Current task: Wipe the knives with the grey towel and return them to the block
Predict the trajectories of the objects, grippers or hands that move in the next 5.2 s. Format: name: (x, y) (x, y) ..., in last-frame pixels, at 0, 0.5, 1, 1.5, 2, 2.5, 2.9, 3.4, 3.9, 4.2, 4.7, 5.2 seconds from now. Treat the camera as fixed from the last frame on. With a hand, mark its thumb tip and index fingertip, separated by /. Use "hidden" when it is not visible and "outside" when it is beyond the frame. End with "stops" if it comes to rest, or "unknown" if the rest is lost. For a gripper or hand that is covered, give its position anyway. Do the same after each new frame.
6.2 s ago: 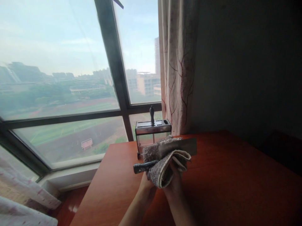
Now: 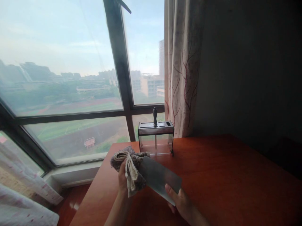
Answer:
grey towel: hidden (134, 169) (128, 167) (129, 168) (132, 168) (135, 168) (142, 170) (132, 167) (146, 170) (138, 169) (129, 167) (139, 169)
cleaver with black handle: (155, 175) (155, 186) (152, 179) (154, 177) (159, 174) (163, 174) (164, 181) (166, 179) (168, 177) (158, 185) (152, 182) (158, 179)
right hand: (167, 183)/(165, 199) (162, 200)/(163, 205) (163, 196)/(163, 199) (170, 193)/(170, 190) (179, 180)/(173, 179) (173, 183)/(170, 185) (165, 194)/(166, 202) unknown

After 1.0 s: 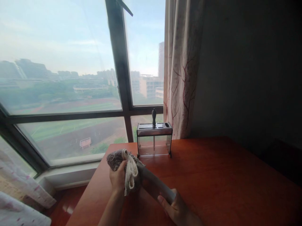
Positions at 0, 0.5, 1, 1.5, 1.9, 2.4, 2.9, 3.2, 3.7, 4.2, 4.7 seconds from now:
grey towel: (126, 168) (126, 169) (129, 169) (133, 169) (140, 171) (130, 169) (144, 172) (135, 170) (127, 168) (137, 170) (141, 172)
cleaver with black handle: (150, 181) (151, 179) (157, 175) (161, 175) (162, 183) (164, 180) (166, 178) (156, 187) (150, 183) (156, 180) (157, 190)
right hand: (161, 197)/(161, 200) (167, 194)/(168, 192) (176, 181)/(171, 181) (170, 184)/(167, 186) (163, 195)/(163, 204) unknown

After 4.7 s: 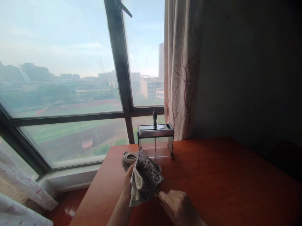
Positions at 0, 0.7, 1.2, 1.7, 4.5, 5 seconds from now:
grey towel: (143, 175) (144, 174) (135, 172) (141, 177) (141, 178) (149, 180)
cleaver with black handle: (159, 194) (160, 190) (156, 177) (150, 173) (150, 174) (153, 170)
left hand: (140, 164)/(142, 161) (143, 163)/(148, 159) (137, 163)/(138, 159) (141, 162)/(145, 160) (136, 162)/(146, 162) (142, 165)/(149, 166)
right hand: (162, 199)/(159, 198) (165, 197)/(162, 196) (166, 191)/(161, 212) (156, 191)/(158, 203) (155, 200)/(158, 225) (156, 198)/(153, 218)

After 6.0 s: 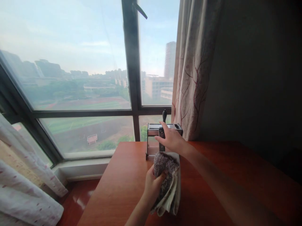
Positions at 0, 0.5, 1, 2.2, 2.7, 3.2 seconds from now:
grey towel: (167, 181) (168, 178) (160, 176) stops
cleaver with black handle: (168, 153) (172, 144) (166, 107) (160, 107) (155, 112) (154, 128)
left hand: (167, 169)/(166, 167) (169, 170)/(168, 165) (160, 162)/(159, 162) (157, 161)/(157, 161) (155, 161)/(156, 161) (155, 161)/(155, 161)
right hand: (157, 138)/(159, 122) (165, 120)/(165, 115) (162, 81)/(163, 73) (154, 85)/(154, 75) (144, 91)/(145, 83) (149, 111)/(150, 107)

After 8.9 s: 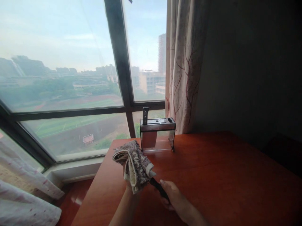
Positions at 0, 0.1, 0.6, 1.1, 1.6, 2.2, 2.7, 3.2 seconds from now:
grey towel: hidden hidden hidden (147, 163) (146, 160) (153, 169) stops
narrow knife with black handle: (152, 179) (151, 178) (153, 177) (161, 173) (166, 165) (153, 160) (153, 160) (150, 160)
right hand: (161, 178)/(154, 193) (160, 179)/(156, 193) (163, 184)/(155, 177) (167, 175)/(164, 174) (179, 170)/(174, 169) (169, 176)/(166, 170) (167, 181)/(163, 170) (169, 173)/(163, 173)

